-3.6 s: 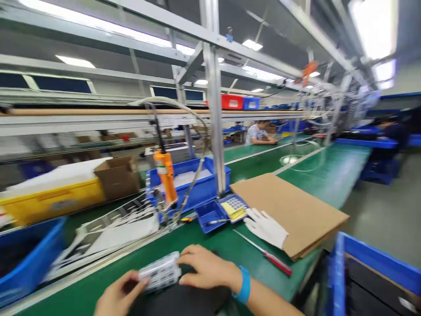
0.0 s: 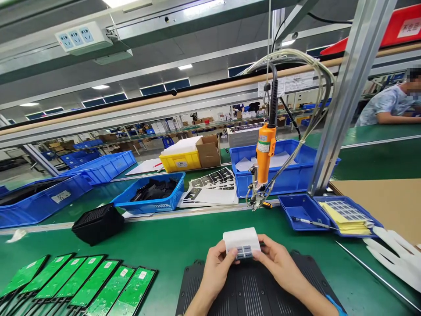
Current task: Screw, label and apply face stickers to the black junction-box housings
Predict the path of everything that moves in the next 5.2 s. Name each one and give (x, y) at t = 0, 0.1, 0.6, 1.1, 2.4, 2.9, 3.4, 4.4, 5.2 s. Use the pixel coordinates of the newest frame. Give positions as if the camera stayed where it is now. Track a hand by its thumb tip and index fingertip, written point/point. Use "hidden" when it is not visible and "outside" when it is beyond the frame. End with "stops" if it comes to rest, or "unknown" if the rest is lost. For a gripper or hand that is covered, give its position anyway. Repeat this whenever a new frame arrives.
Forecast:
curled white label sheet: (241, 243) (242, 245) (247, 257) (249, 260) (245, 263) (248, 264) (251, 260) (245, 257) (226, 234)
small white label: hidden hidden hidden hidden hidden (245, 229) (249, 226) (251, 239) hidden
left hand: (239, 249)/(240, 242) (237, 251)/(230, 229) (241, 254)/(245, 253) (238, 251)/(243, 251) (241, 252)/(245, 251) (243, 253)/(243, 262) (250, 273)/(245, 256) (241, 259)/(245, 257) outside
right hand: (252, 251)/(247, 243) (252, 250)/(247, 244) (253, 252)/(254, 255) (253, 251)/(252, 249) (254, 257)/(246, 254) (253, 252)/(246, 233) (256, 249)/(250, 231) (259, 257)/(253, 243) (300, 309)/(290, 284)

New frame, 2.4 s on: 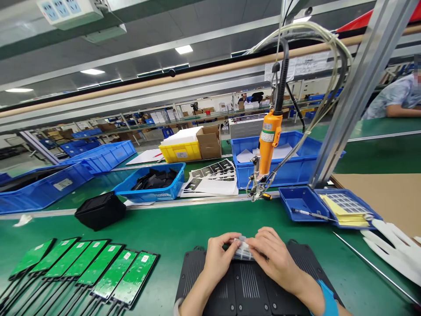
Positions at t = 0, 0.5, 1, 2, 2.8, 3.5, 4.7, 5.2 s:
curled white label sheet: (243, 250) (246, 251) (249, 247) (244, 244) (225, 223) stops
small white label: hidden (245, 219) (249, 216) (250, 228) hidden hidden hidden hidden
left hand: (240, 240)/(244, 239) (241, 241)/(241, 249) (248, 259)/(243, 243) (239, 247)/(244, 245) outside/(287, 315) outside/(288, 312) outside/(293, 312) outside/(294, 313)
right hand: (252, 245)/(245, 242) (251, 240)/(245, 222) (254, 238)/(249, 221) (257, 245)/(253, 232) (294, 292)/(287, 271) (291, 290)/(286, 270) stops

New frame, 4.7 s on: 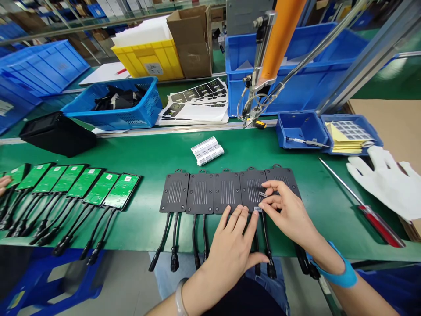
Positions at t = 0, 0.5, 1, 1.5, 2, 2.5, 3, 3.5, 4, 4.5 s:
small white label: (262, 194) (262, 190) (291, 195) (291, 206) (289, 206) (289, 206) (289, 206) (287, 206) stops
small white label: hidden hidden (293, 181) (292, 188) (291, 190) (292, 191) (291, 191) (291, 191) (297, 185) (233, 208)
left hand: (271, 265)/(258, 213) (272, 259)/(259, 213) (273, 250)/(255, 206) (290, 249)/(286, 208) (287, 247)/(284, 207) (288, 251)/(284, 207) (290, 251)/(286, 208) (292, 247)/(288, 208) (306, 249)/(289, 203) (226, 235)/(222, 211)
right hand: (263, 201)/(262, 188) (263, 199)/(263, 186) (296, 189)/(295, 184) (294, 200)/(295, 191) (292, 199)/(295, 193) (293, 198)/(296, 194) (293, 199)/(295, 194) (293, 200)/(296, 194) (303, 187)/(301, 189) (235, 203)/(237, 212)

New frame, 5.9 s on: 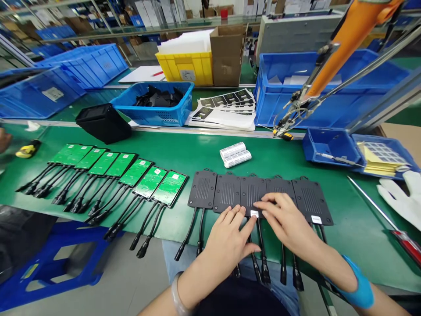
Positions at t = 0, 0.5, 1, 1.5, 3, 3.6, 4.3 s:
curled white label sheet: (236, 154) (237, 154) (236, 160) (236, 164) (234, 165) (232, 163) (231, 161)
left hand: (258, 248)/(254, 217) (232, 161)/(231, 163) (236, 168)/(235, 162) (232, 168)/(234, 161) (230, 168)/(231, 164) (228, 164)/(232, 164) (207, 194)/(216, 192)
right hand: (266, 211)/(254, 206) (273, 191)/(260, 187) (248, 165)/(243, 160) (245, 161)/(241, 160) (243, 162)/(241, 158) (241, 164)/(236, 159) (229, 201)/(230, 194)

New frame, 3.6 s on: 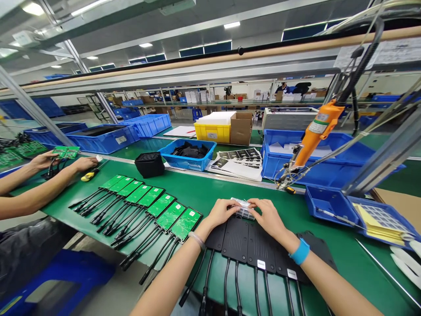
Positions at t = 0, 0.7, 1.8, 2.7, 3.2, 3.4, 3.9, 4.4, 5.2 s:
small white label: hidden (238, 235) (238, 240) (216, 239) (213, 246) stops
left hand: (239, 208)/(242, 208) (219, 233)/(227, 233) (243, 302)/(235, 259) (214, 262)/(208, 243) (215, 278)/(207, 248) (215, 279)/(207, 247) (217, 282)/(212, 249) (212, 268)/(207, 248) (209, 256)/(208, 240)
right hand: (250, 209)/(246, 204) (238, 244)/(240, 237) (238, 249)/(241, 243) (219, 236)/(220, 242) (215, 240)/(215, 247) (215, 240)/(215, 247) (216, 240)/(216, 248) (216, 254)/(207, 240) (303, 279)/(292, 263)

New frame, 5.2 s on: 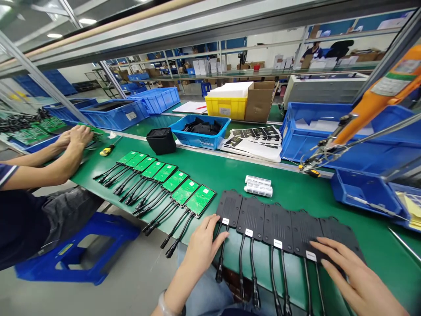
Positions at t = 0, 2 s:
left hand: (224, 230)/(222, 216) (226, 224)/(215, 202)

